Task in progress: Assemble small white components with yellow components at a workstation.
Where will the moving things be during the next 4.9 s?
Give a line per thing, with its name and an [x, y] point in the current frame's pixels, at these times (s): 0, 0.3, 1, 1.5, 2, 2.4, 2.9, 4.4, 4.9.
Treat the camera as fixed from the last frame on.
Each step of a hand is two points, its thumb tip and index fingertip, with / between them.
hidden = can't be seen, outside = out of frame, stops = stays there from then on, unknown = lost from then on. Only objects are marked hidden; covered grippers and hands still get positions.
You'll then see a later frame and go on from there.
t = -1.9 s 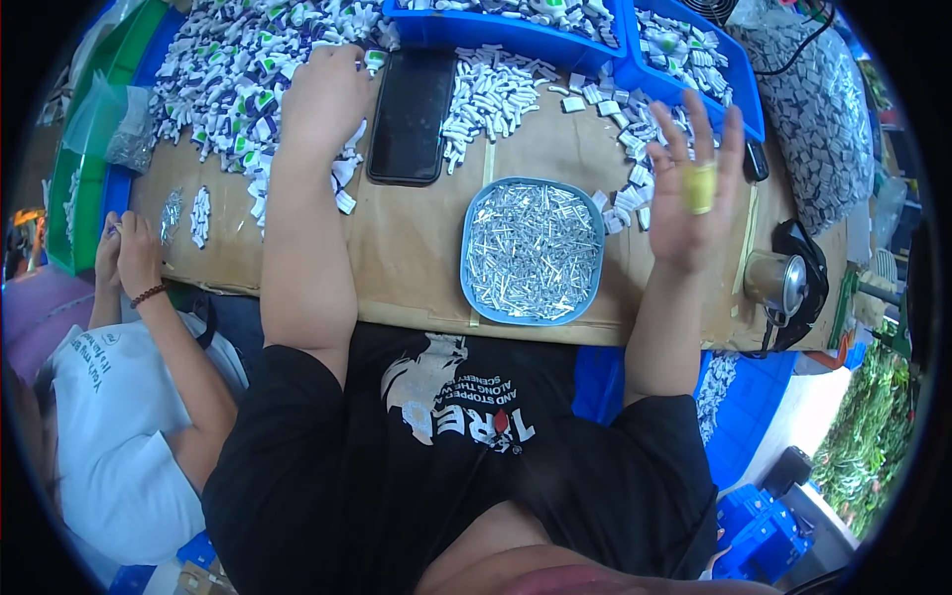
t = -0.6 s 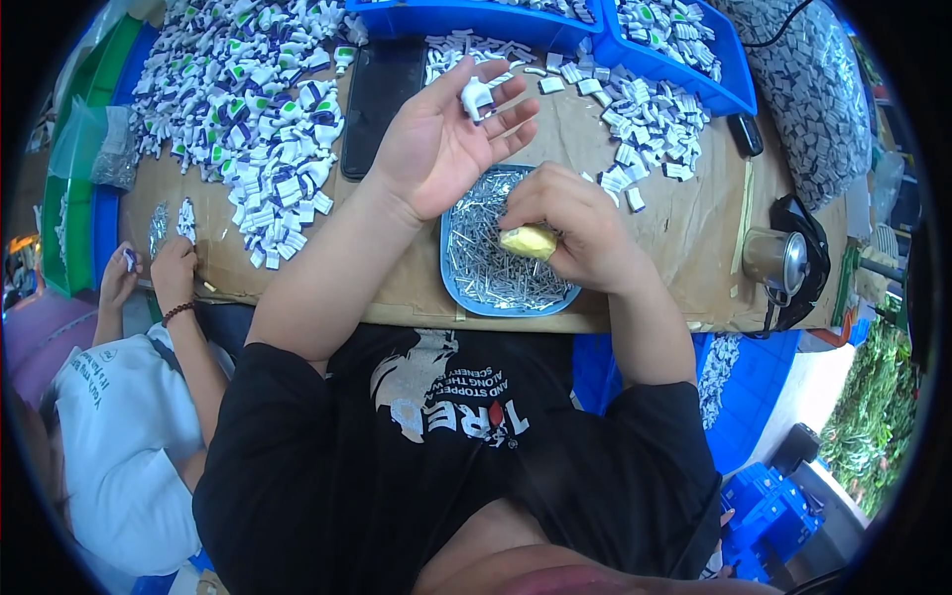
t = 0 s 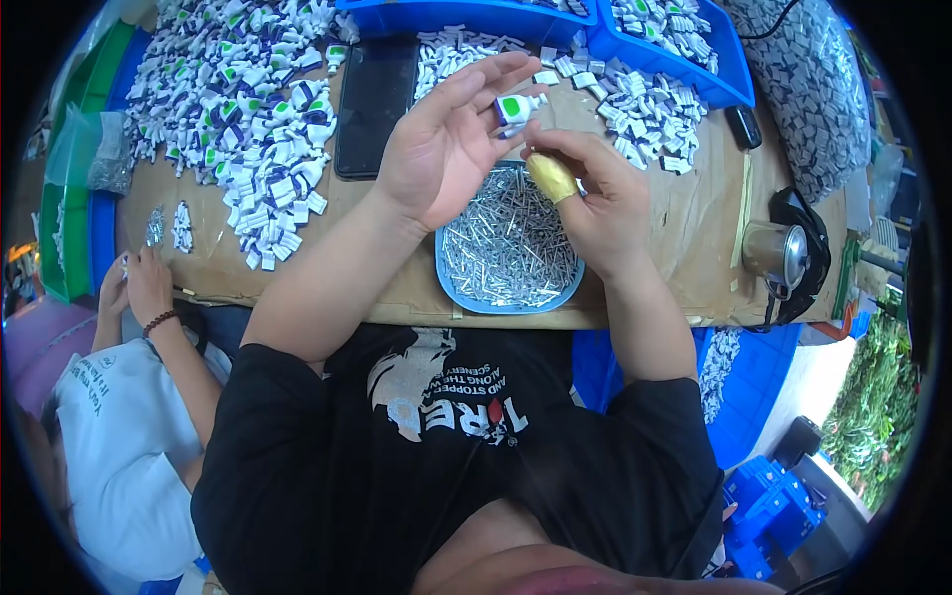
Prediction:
white, purple and green toy torso: [515, 110] [529, 119] [540, 127] [537, 116] [539, 117] [537, 128] [575, 105] [602, 105] [588, 150]
thin metal pin: [527, 147] [517, 147] hidden hidden hidden hidden hidden hidden [599, 177]
left hand: [465, 69]/[522, 56] [462, 77]/[531, 60] [441, 77]/[519, 70] [434, 74]/[523, 63] [440, 83]/[529, 58] [483, 95]/[527, 57] [484, 100]/[484, 75] [521, 123]/[522, 117] [539, 127]/[545, 132]
right hand: [550, 171]/[537, 142] [554, 165]/[540, 139] [564, 154]/[570, 139] [566, 158]/[572, 141] [561, 154]/[566, 138] [572, 168]/[540, 112] [581, 151]/[583, 91] [621, 125]/[617, 95] [610, 194]/[576, 116]

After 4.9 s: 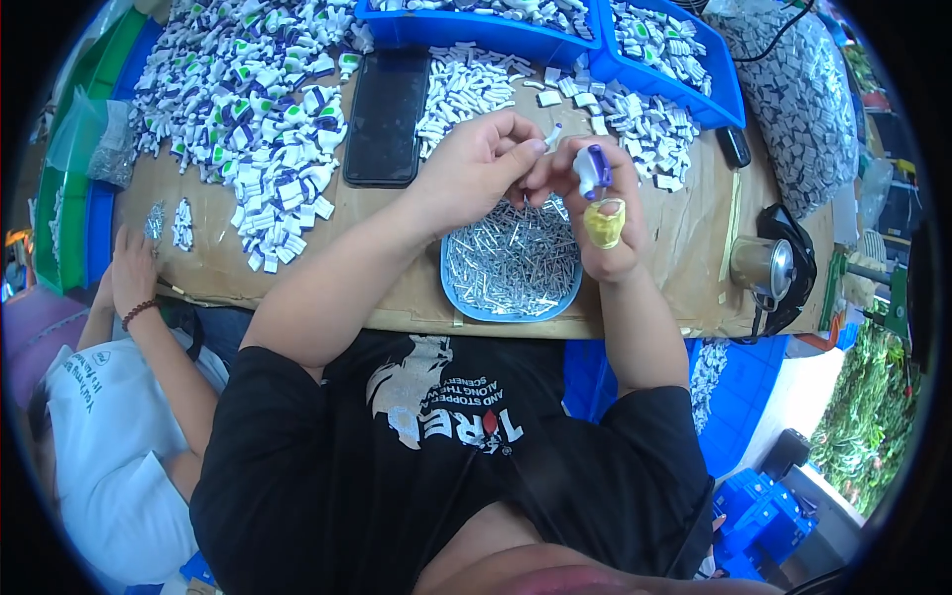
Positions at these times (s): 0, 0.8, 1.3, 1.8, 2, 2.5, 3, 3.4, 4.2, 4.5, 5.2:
white, purple and green toy torso: [592, 168] [551, 151] [585, 133] [573, 133] [580, 132] [568, 144] [544, 152] [551, 153] [554, 147] [553, 145] [565, 149]
small white toy arm with purple tip: [553, 137] [553, 138] [601, 128] [590, 128] [599, 132] [591, 146] hidden hidden hidden hidden hidden
ribbed white toy waist piece: hidden hidden hidden [445, 173] [445, 173] [482, 155] [530, 135] [537, 143] [535, 142] [534, 141] [544, 145]
thin metal pin: [601, 193] [548, 162] hidden hidden hidden hidden hidden hidden hidden hidden hidden
left hand: [545, 145]/[549, 150] [542, 153]/[537, 136] [427, 84]/[406, 79] [426, 96]/[404, 90] [451, 133]/[443, 119] [474, 151]/[473, 134] [514, 120]/[526, 112] [522, 128]/[535, 123] [523, 126]/[534, 126] [521, 124]/[532, 124] [546, 159]/[557, 130]
right hand: [611, 209]/[582, 136] [555, 174]/[546, 129] [586, 154]/[588, 118] [574, 157]/[581, 115] [581, 156]/[595, 120] [572, 171]/[582, 136] [549, 182]/[557, 142] [551, 178]/[559, 136] [550, 179]/[561, 134] [550, 177]/[561, 134] [551, 175]/[562, 122]

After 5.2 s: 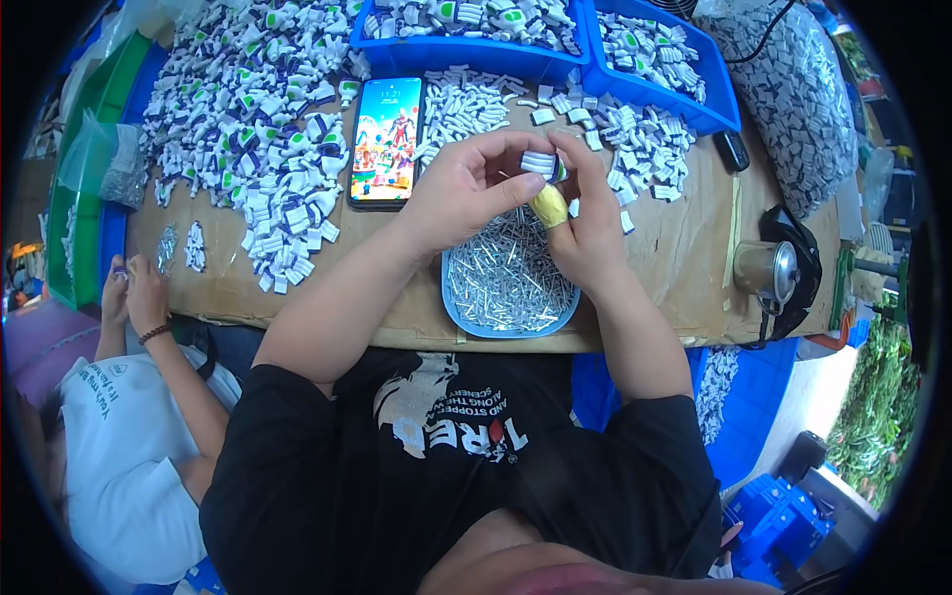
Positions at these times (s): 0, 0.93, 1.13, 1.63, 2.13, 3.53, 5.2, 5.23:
white, purple and green toy torso: [558, 167] [555, 229] [555, 236] [555, 175] [559, 174] [550, 221] [532, 150] [532, 152]
ribbed white toy waist piece: [537, 164] [536, 227] [536, 235] [524, 172] [530, 164] [541, 214] hidden hidden
left hand: [537, 178]/[549, 149] [536, 192]/[544, 229] [540, 199]/[548, 235] [533, 173]/[524, 172] [524, 173]/[540, 160] [538, 198]/[533, 206] [517, 160]/[511, 138] [518, 161]/[512, 140]
right hand: [546, 193]/[554, 140] [533, 263]/[543, 203] [530, 267]/[543, 212] [545, 196]/[551, 164] [564, 195]/[561, 166] [532, 229]/[539, 194] [510, 277]/[494, 265] [507, 274]/[495, 263]

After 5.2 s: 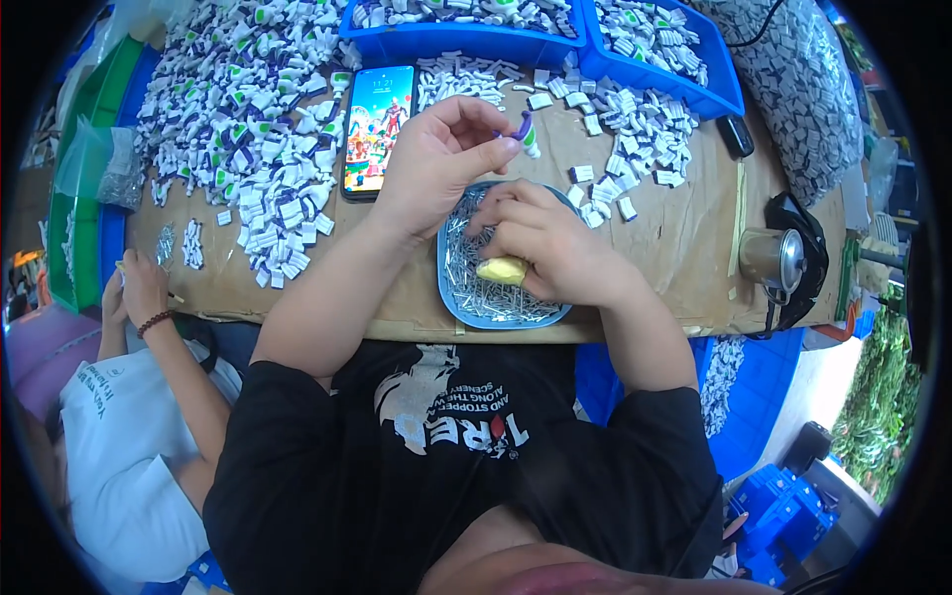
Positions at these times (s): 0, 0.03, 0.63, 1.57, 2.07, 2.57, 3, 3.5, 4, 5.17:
white, purple and green toy torso: [527, 135] [527, 137] [529, 139] [652, 126] [670, 135] [665, 135] stops
thin metal pin: hidden hidden [534, 157] [645, 140] [663, 149] [659, 149] stops
left hand: [512, 146]/[505, 123] [513, 147]/[506, 125] [517, 163]/[523, 142] outside outside outside/[175, 560] outside/[212, 587] unknown
right hand: [508, 267]/[490, 255] [505, 264]/[491, 252] [558, 180]/[543, 152] [621, 158]/[663, 102] [641, 163]/[681, 112] [636, 162]/[676, 110] [634, 164]/[670, 109] [633, 164]/[667, 109] [630, 167]/[671, 109] [630, 165]/[675, 105]

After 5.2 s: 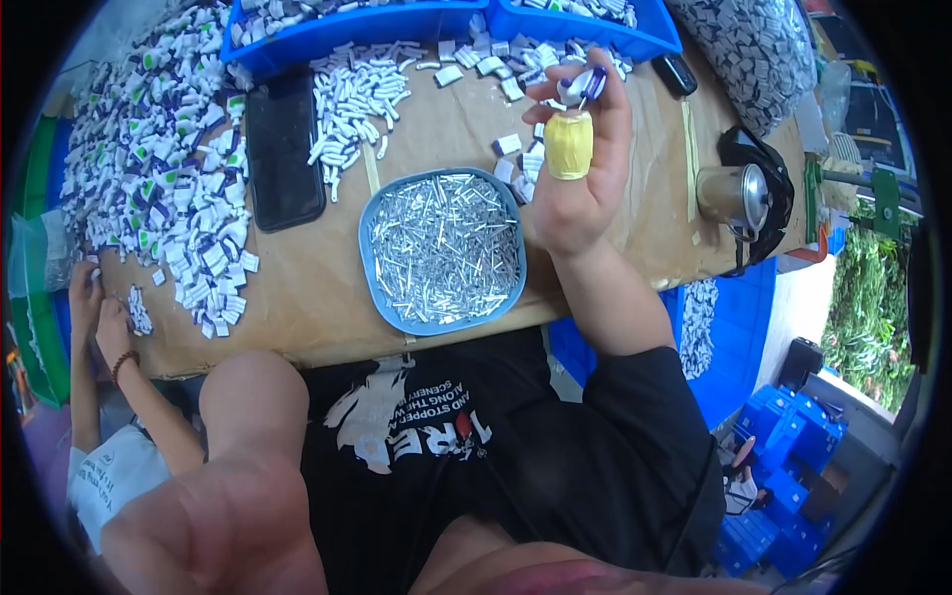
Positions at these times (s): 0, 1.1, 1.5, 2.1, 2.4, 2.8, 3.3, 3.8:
thin metal pin: [582, 106] [582, 111] [575, 108] [585, 108] [597, 111] [595, 112] [592, 114] [600, 114]
right hand: [554, 134]/[598, 56] [562, 134]/[594, 62] [560, 134]/[589, 62] [572, 131]/[597, 60] [580, 138]/[608, 62] [581, 136]/[609, 63] [576, 129]/[603, 65] [586, 138]/[611, 66]

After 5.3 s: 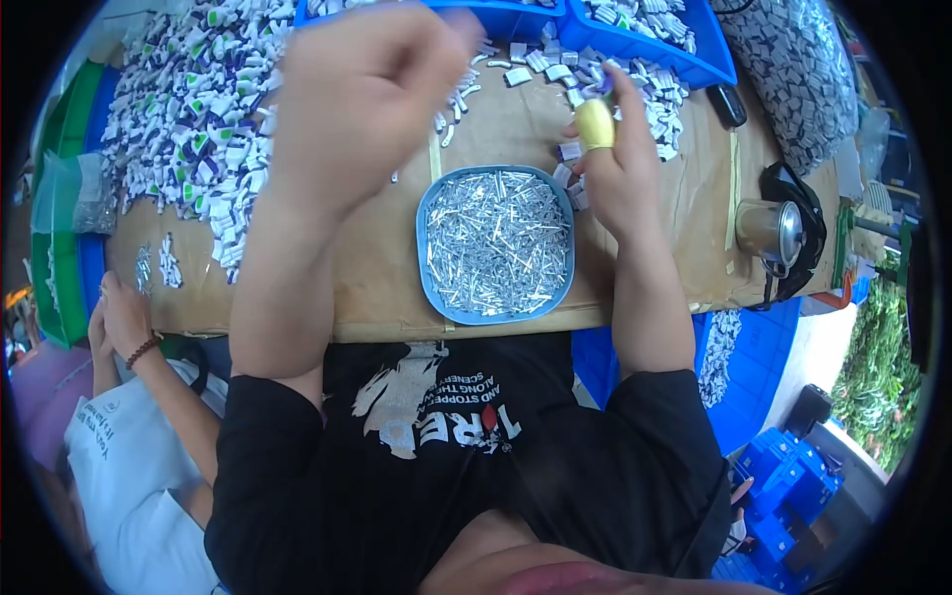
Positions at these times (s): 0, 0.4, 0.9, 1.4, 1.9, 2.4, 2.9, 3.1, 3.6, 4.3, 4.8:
white, purple and green toy torso: [599, 85] [563, 98] [563, 90] [577, 122] [521, 113] [484, 111] [480, 116] [487, 116] [487, 123] [497, 123] [512, 126]
small white toy arm: hidden hidden hidden hidden [473, 96] [473, 109] hidden hidden hidden [489, 117] [511, 114]
left hand: [437, 70]/[413, 79] [440, 146]/[426, 142] [443, 132]/[427, 134] [440, 130]/[427, 132] [466, 103]/[472, 112] [474, 124]/[470, 113] [474, 131]/[468, 119] [476, 132]/[471, 116] [472, 136]/[475, 119] [483, 132]/[479, 117] [489, 133]/[487, 115]
right hand: [602, 130]/[608, 70] [569, 144]/[569, 83] [565, 141]/[563, 67] [551, 182]/[576, 71] [514, 157]/[517, 76] [508, 149]/[487, 97] [512, 156]/[484, 103] [520, 153]/[487, 104] [517, 154]/[485, 109] [526, 157]/[485, 104] [512, 156]/[503, 107]

